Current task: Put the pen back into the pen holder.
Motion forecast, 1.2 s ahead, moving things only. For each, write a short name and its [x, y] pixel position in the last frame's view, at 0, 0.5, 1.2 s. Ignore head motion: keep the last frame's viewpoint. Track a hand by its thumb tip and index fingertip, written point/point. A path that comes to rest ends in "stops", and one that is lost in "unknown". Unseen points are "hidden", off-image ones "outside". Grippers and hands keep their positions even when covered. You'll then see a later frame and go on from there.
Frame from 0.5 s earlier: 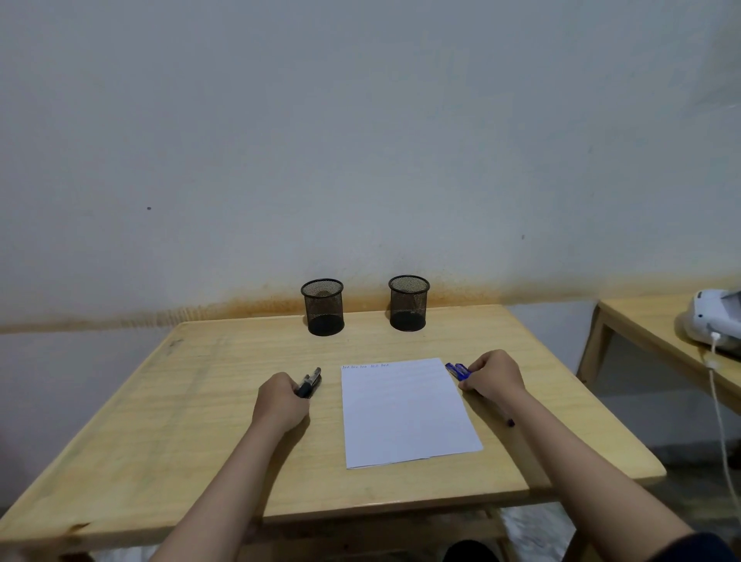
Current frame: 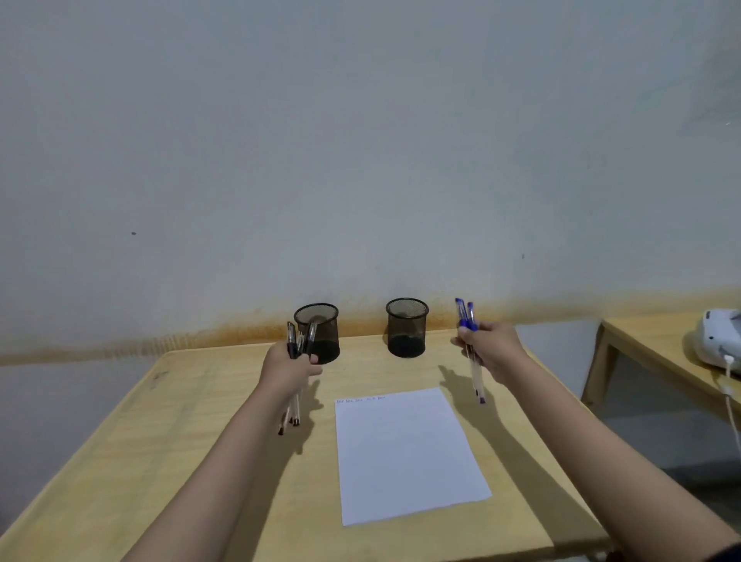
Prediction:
bunch of black pens: [294, 373] [306, 278] [328, 311]
bunch of blue pens: [472, 349] [421, 273] [411, 312]
left hand: [302, 360]/[312, 355] [306, 272]/[309, 263] [331, 292]/[329, 279]
right hand: [461, 330]/[458, 328] [422, 263]/[423, 259] [414, 304]/[424, 298]

